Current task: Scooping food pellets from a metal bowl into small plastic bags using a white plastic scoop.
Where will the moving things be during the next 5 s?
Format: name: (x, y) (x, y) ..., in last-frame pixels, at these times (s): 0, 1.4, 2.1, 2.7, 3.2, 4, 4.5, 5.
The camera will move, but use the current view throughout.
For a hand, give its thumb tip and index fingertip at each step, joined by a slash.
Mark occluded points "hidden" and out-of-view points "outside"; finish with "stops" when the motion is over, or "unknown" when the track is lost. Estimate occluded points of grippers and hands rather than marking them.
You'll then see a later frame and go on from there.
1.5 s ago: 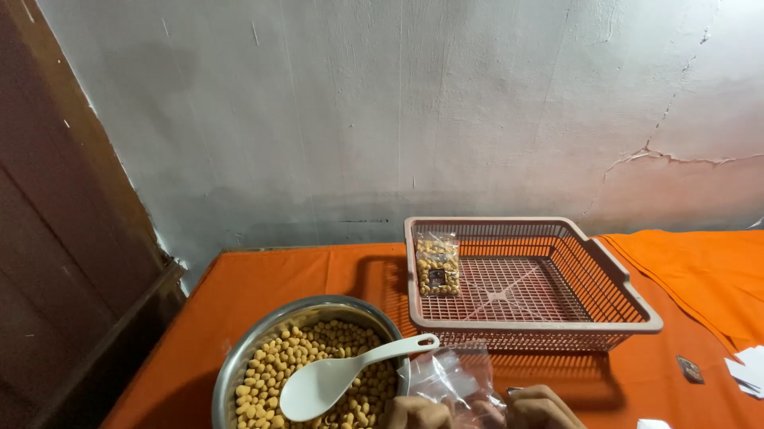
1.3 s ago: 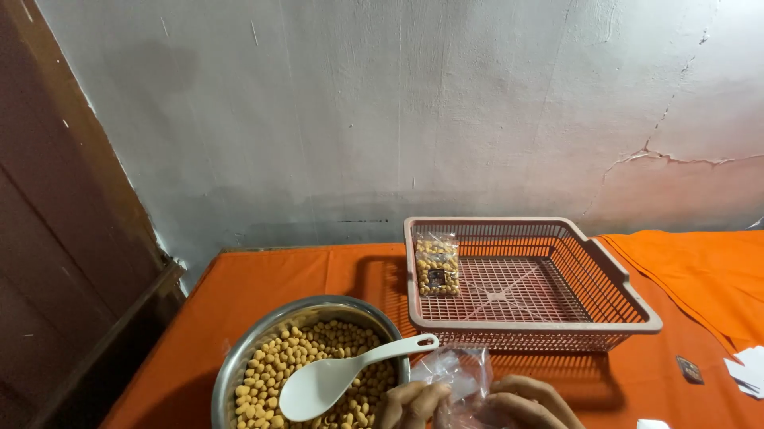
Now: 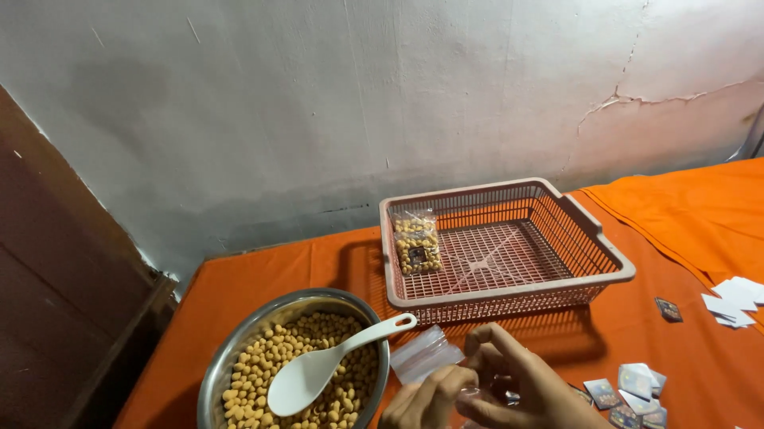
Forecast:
white plastic scoop: (318, 372) (287, 385) (307, 349) (306, 338) (322, 285) (314, 328) (284, 353) (315, 280)
small clear plastic bag: (475, 408) (309, 402) (228, 292) (213, 313) (222, 320) (188, 318) (194, 319) (208, 327)
left hand: (487, 398)/(474, 370) outside/(348, 352) (248, 302)/(248, 274) (236, 323)/(226, 293) (245, 337)/(242, 309) (214, 325)/(215, 312) (219, 325)/(218, 314) (229, 343)/(230, 309)
right hand: (460, 404)/(466, 358) (379, 409)/(358, 350) (322, 344)/(318, 349) (319, 335)/(314, 336) (332, 301)/(328, 293) (321, 333)/(322, 329) (286, 352)/(290, 353) (336, 299)/(321, 277)

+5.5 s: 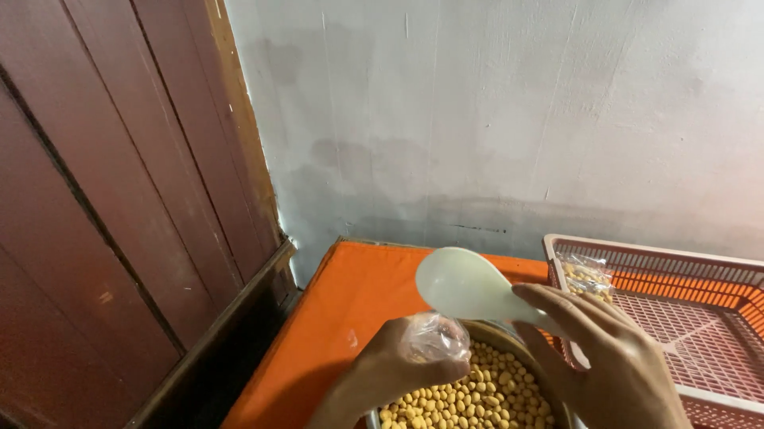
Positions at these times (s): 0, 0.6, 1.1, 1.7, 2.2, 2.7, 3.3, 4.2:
white plastic scoop: (477, 290) (454, 381) (508, 303) (479, 298) (491, 353) (481, 413) (524, 329) (449, 387)
small clear plastic bag: (436, 340) (417, 316) (434, 341) (440, 348) (419, 320) (413, 316) (432, 341) (404, 306)
left hand: (467, 361)/(461, 348) (447, 332)/(440, 301) (462, 361)/(465, 343) (471, 371)/(474, 346) (448, 335)/(455, 312) (438, 325)/(445, 305) (460, 359)/(473, 334) (431, 316)/(434, 290)
right hand: (519, 335)/(518, 288) (485, 390)/(476, 369) (554, 332)/(541, 300) (535, 345)/(529, 302) (522, 376)/(514, 350) (520, 420)/(500, 392) (595, 363)/(582, 327) (481, 403)/(474, 378)

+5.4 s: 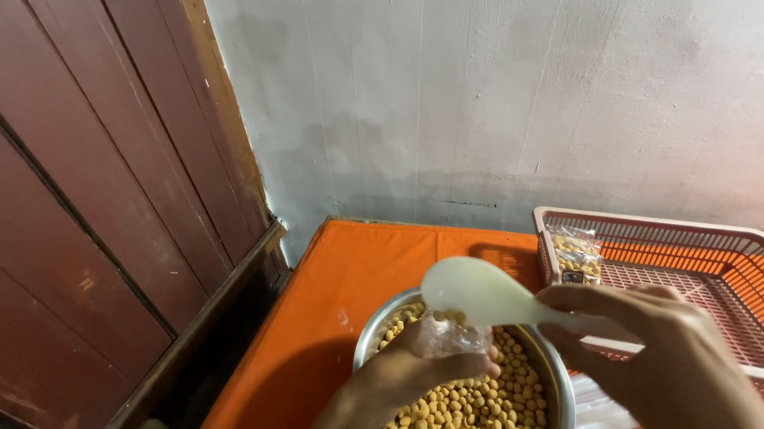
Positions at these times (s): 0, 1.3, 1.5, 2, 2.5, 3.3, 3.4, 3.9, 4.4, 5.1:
white plastic scoop: (489, 296) (514, 289) (492, 288) (497, 326) (473, 363) (479, 275) (504, 284) (475, 388) (511, 289) (444, 390)
small clear plastic bag: (454, 337) (427, 318) (440, 330) (427, 320) (406, 298) (435, 328) (432, 323) (413, 303) (439, 332) (434, 317)
left hand: (487, 359)/(492, 325) (456, 336)/(453, 316) (469, 347)/(463, 310) (461, 335)/(467, 317) (434, 311)/(439, 288) (465, 348)/(470, 321) (464, 343)/(470, 314) (442, 315)/(444, 291) (467, 350)/(462, 325) (465, 339)/(477, 301)
right hand: (549, 341)/(542, 297) (558, 313)/(552, 301) (543, 329)/(543, 292) (530, 345)/(527, 324) (517, 368)/(505, 358) (534, 326)/(534, 290) (547, 317)/(546, 285) (517, 395)/(506, 379) (556, 314)/(553, 306) (460, 395)/(461, 309)

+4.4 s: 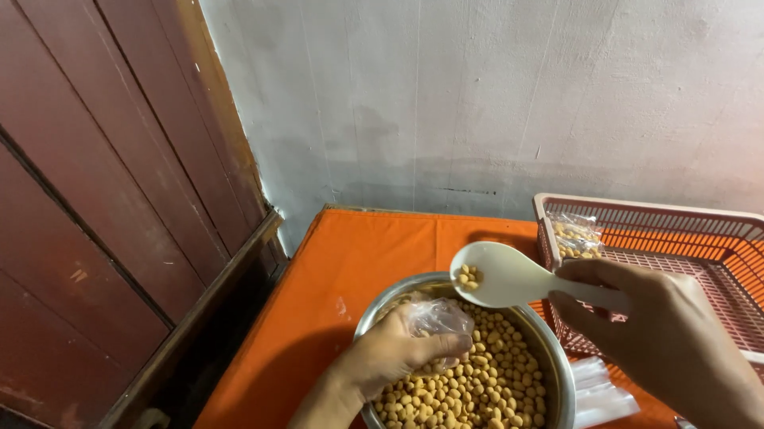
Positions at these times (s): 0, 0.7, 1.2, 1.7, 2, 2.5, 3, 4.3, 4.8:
white plastic scoop: (511, 278) (443, 380) (465, 375) (465, 375) (465, 375) (465, 375) (448, 346) (497, 259) (441, 389)
small clear plastic bag: (438, 323) (432, 309) (454, 293) (453, 297) (454, 301) (451, 296) (411, 276) (436, 306) (407, 280)
left hand: (466, 341)/(461, 316) (465, 330)/(476, 291) (460, 330)/(458, 298) (472, 340)/(463, 306) (466, 335)/(465, 312) (466, 330)/(461, 305) (426, 293)/(424, 274) (457, 329)/(450, 283) (430, 291)/(424, 272)
right hand: (557, 303)/(554, 295) (459, 386)/(460, 299) (472, 343)/(458, 325) (476, 328)/(461, 319) (473, 339)/(459, 324) (468, 339)/(452, 321) (477, 350)/(462, 332) (533, 285)/(524, 249) (466, 370)/(453, 362)

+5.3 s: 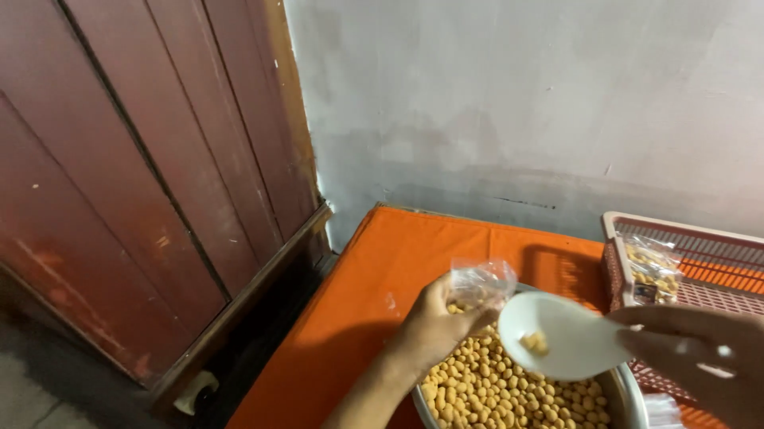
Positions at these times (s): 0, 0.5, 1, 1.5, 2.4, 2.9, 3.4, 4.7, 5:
white plastic scoop: (567, 338) (560, 277) (546, 383) (555, 377) (559, 281) (584, 321) (517, 405) (552, 274) (540, 392)
small clear plastic bag: (481, 286) (513, 325) (487, 296) (492, 305) (506, 320) (496, 307) (492, 302) (504, 318) (488, 300)
left hand: (503, 305)/(489, 282) (532, 338)/(521, 311) (507, 308)/(501, 287) (513, 317)/(505, 292) (528, 339)/(517, 307) (514, 329)/(517, 291) (514, 319)/(507, 292) (527, 332)/(525, 315) (508, 314)/(500, 290)
right hand: (638, 344)/(619, 320) (623, 318)/(612, 291) (570, 369)/(571, 364) (599, 362)/(584, 358) (621, 320)/(612, 286) (626, 341)/(619, 337) (549, 402)/(547, 399) (612, 320)/(611, 293) (592, 411)/(570, 373)

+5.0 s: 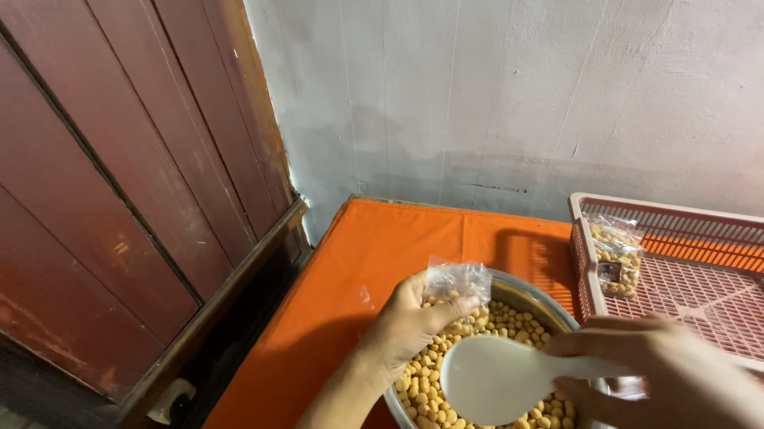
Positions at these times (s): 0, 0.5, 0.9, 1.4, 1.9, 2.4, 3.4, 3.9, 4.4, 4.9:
white plastic scoop: (511, 377) (486, 370) (540, 317) (520, 268) (526, 343) (482, 377) (478, 367) (457, 361) (520, 304) (525, 256)
small clear plastic bag: (457, 290) (458, 288) (455, 291) (475, 312) (468, 290) (490, 295) (458, 275) (454, 270) (451, 269) (476, 318)
left hand: (476, 302)/(469, 279) (477, 299)/(469, 282) (472, 306)/(461, 286) (495, 316)/(489, 283) (490, 326)/(472, 289) (508, 339)/(499, 289) (479, 300)/(471, 283) (473, 291)/(467, 277) (468, 301)/(460, 279) (489, 339)/(488, 302)
right hand: (560, 391)/(539, 356) (527, 379)/(511, 349) (600, 331)/(586, 304) (571, 303)/(572, 282) (571, 353)/(564, 344) (513, 339)/(503, 320) (522, 369)/(505, 355) (489, 363)/(480, 349) (563, 320)/(552, 309) (580, 298)/(573, 264)

